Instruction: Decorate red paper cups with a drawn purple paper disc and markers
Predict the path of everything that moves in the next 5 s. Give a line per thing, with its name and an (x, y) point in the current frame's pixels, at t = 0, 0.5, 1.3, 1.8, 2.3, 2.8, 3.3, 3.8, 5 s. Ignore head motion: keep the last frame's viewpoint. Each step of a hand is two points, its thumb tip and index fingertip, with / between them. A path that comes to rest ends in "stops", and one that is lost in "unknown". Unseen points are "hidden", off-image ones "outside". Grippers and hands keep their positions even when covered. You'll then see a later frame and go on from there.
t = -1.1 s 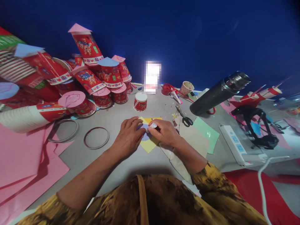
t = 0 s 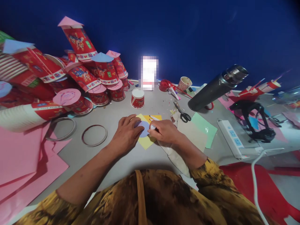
purple paper disc: (143, 129) (141, 129) (140, 128) (140, 125) (143, 119) (144, 118) (144, 120) (141, 117) (141, 128)
white glue stick: (152, 128) (164, 110) hidden hidden (157, 114) stops
left hand: (141, 131)/(144, 130) (139, 132)/(137, 123) (136, 134)/(134, 121) (136, 129)/(132, 118) (144, 124)/(140, 127) (148, 124)/(144, 122) (147, 124)/(138, 124) (144, 121)/(134, 121) (145, 125)/(137, 117)
right hand: (149, 130)/(150, 129) (165, 113)/(163, 108) (144, 126)/(142, 119) (144, 124)/(145, 124) (152, 122)/(155, 127) (150, 123)/(154, 128) (148, 124)/(147, 131) (143, 130)/(144, 127) (143, 135)/(148, 135)

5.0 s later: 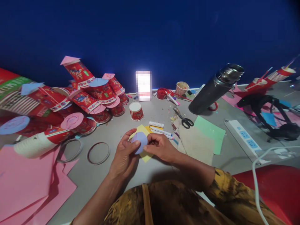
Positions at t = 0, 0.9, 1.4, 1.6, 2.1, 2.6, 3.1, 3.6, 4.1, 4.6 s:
purple paper disc: (139, 142) (142, 144) (139, 145) (140, 147) (139, 147) (141, 145) (141, 141) (147, 143) (148, 146) (146, 146)
left hand: (141, 140)/(136, 130) (144, 155)/(142, 147) (138, 150)/(143, 154) (139, 153)/(143, 154) (143, 153)/(145, 156) (142, 152)/(137, 146) (135, 144)/(136, 145) (140, 141)/(140, 145) (143, 141)/(142, 146) (144, 141)/(141, 146)
right hand: (141, 150)/(147, 148) (149, 147)/(147, 150) (151, 145)/(147, 151) (152, 147)/(149, 152) (151, 148)/(148, 153) (154, 144)/(150, 150) (143, 150)/(144, 151) (150, 138)/(152, 141) stops

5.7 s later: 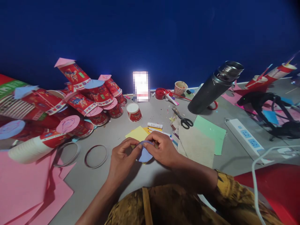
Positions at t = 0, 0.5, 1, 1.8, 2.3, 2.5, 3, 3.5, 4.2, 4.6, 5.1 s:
purple paper disc: (145, 151) (141, 149) (143, 149) (136, 140) (139, 142) (139, 143) (139, 145) (139, 142) stops
white glue stick: (155, 125) (155, 125) (155, 125) (155, 125) (155, 125) (155, 125) (155, 125) (155, 125) (155, 125) (154, 124) (159, 115)
red paper cup: (134, 112) (134, 112) (134, 112) (134, 112) (134, 112) (134, 112) (134, 112) (134, 112) (133, 112) (132, 113) (127, 141)
left hand: (141, 145)/(141, 147) (137, 143)/(136, 147) (140, 144)/(140, 144) (141, 148)/(139, 144) (139, 147)/(140, 147) (139, 148)/(140, 148) (137, 147)/(143, 144) (133, 137)/(131, 139) (139, 117)/(128, 106) (140, 116)/(131, 109) (130, 142)/(126, 130)
right hand: (145, 143)/(146, 146) (146, 141)/(148, 144) (147, 143)/(148, 143) (146, 136)/(146, 140) (143, 142)/(150, 145) (143, 143)/(149, 146) (143, 144)/(148, 144) (164, 120)/(164, 125) (176, 115)/(174, 117) (157, 124)/(156, 124) (157, 114)/(158, 115)

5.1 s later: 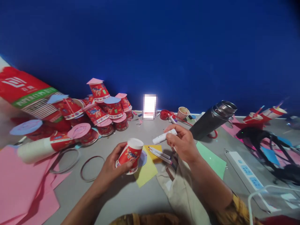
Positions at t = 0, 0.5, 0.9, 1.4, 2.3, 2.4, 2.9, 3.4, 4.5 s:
white glue stick: (165, 136) (151, 148) (154, 141) (152, 147) (152, 153) (152, 149) (150, 147) (149, 149) (156, 141)
red paper cup: (130, 156) (132, 161) (134, 162) (126, 155) (129, 158) (128, 159) (127, 158) (129, 159) (135, 163)
left hand: (133, 159)/(130, 145) (138, 171)/(139, 151) (137, 171)/(138, 151) (133, 162)/(131, 144) (132, 162)/(135, 149) (128, 159)/(135, 149) (122, 151)/(134, 151) (127, 151)/(135, 150) (139, 173)/(138, 153)
right hand: (163, 135)/(163, 136) (148, 148)/(147, 147) (152, 138)/(153, 142) (150, 144)/(151, 147) (148, 154)/(149, 153) (150, 151)/(150, 150) (148, 149)/(148, 146) (147, 151)/(147, 149) (155, 137)/(156, 140)

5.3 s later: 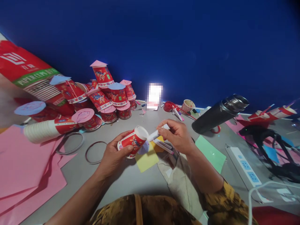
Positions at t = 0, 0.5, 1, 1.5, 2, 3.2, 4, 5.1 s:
purple paper disc: (143, 148) (143, 148) (143, 148) (143, 148) (143, 148) (143, 148) (141, 142) (148, 136)
red paper cup: (133, 142) (140, 148) (134, 144) (140, 151) (140, 152) (126, 134) (122, 133) (135, 146)
left hand: (136, 146)/(133, 133) (144, 156)/(142, 141) (137, 151)/(135, 135) (142, 159)/(142, 142) (140, 159)/(141, 141) (121, 131)/(125, 128) (119, 130)/(122, 129) (141, 146)/(138, 140)
right hand: (157, 129)/(156, 131) (157, 132)/(157, 133) (158, 130)/(159, 133) (159, 129)/(158, 131) (158, 128)/(158, 130) (157, 135)/(157, 131) (140, 147)/(141, 140) (145, 144)/(141, 133)

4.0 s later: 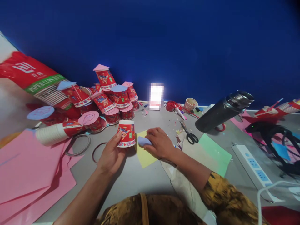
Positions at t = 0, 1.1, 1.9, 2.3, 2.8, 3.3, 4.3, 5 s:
purple paper disc: (144, 142) (151, 136) (148, 137) (147, 138) (146, 139) (146, 137) (149, 141) (148, 140)
red paper cup: (126, 134) (139, 146) (139, 146) (140, 147) (140, 149) (141, 147) (143, 151) (144, 149)
left hand: (123, 131)/(126, 130) (144, 146)/(142, 140) (143, 146)/(142, 140) (145, 147)/(143, 141) (145, 148)/(144, 142) (141, 144)/(147, 142) (144, 147)/(148, 145) (144, 147)/(147, 145)
right hand: (143, 147)/(145, 140) (149, 144)/(144, 134) (152, 137)/(147, 130) (152, 141)/(145, 127) (150, 144)/(143, 130) (147, 152)/(145, 126) (146, 152)/(142, 134) (144, 156)/(142, 131)

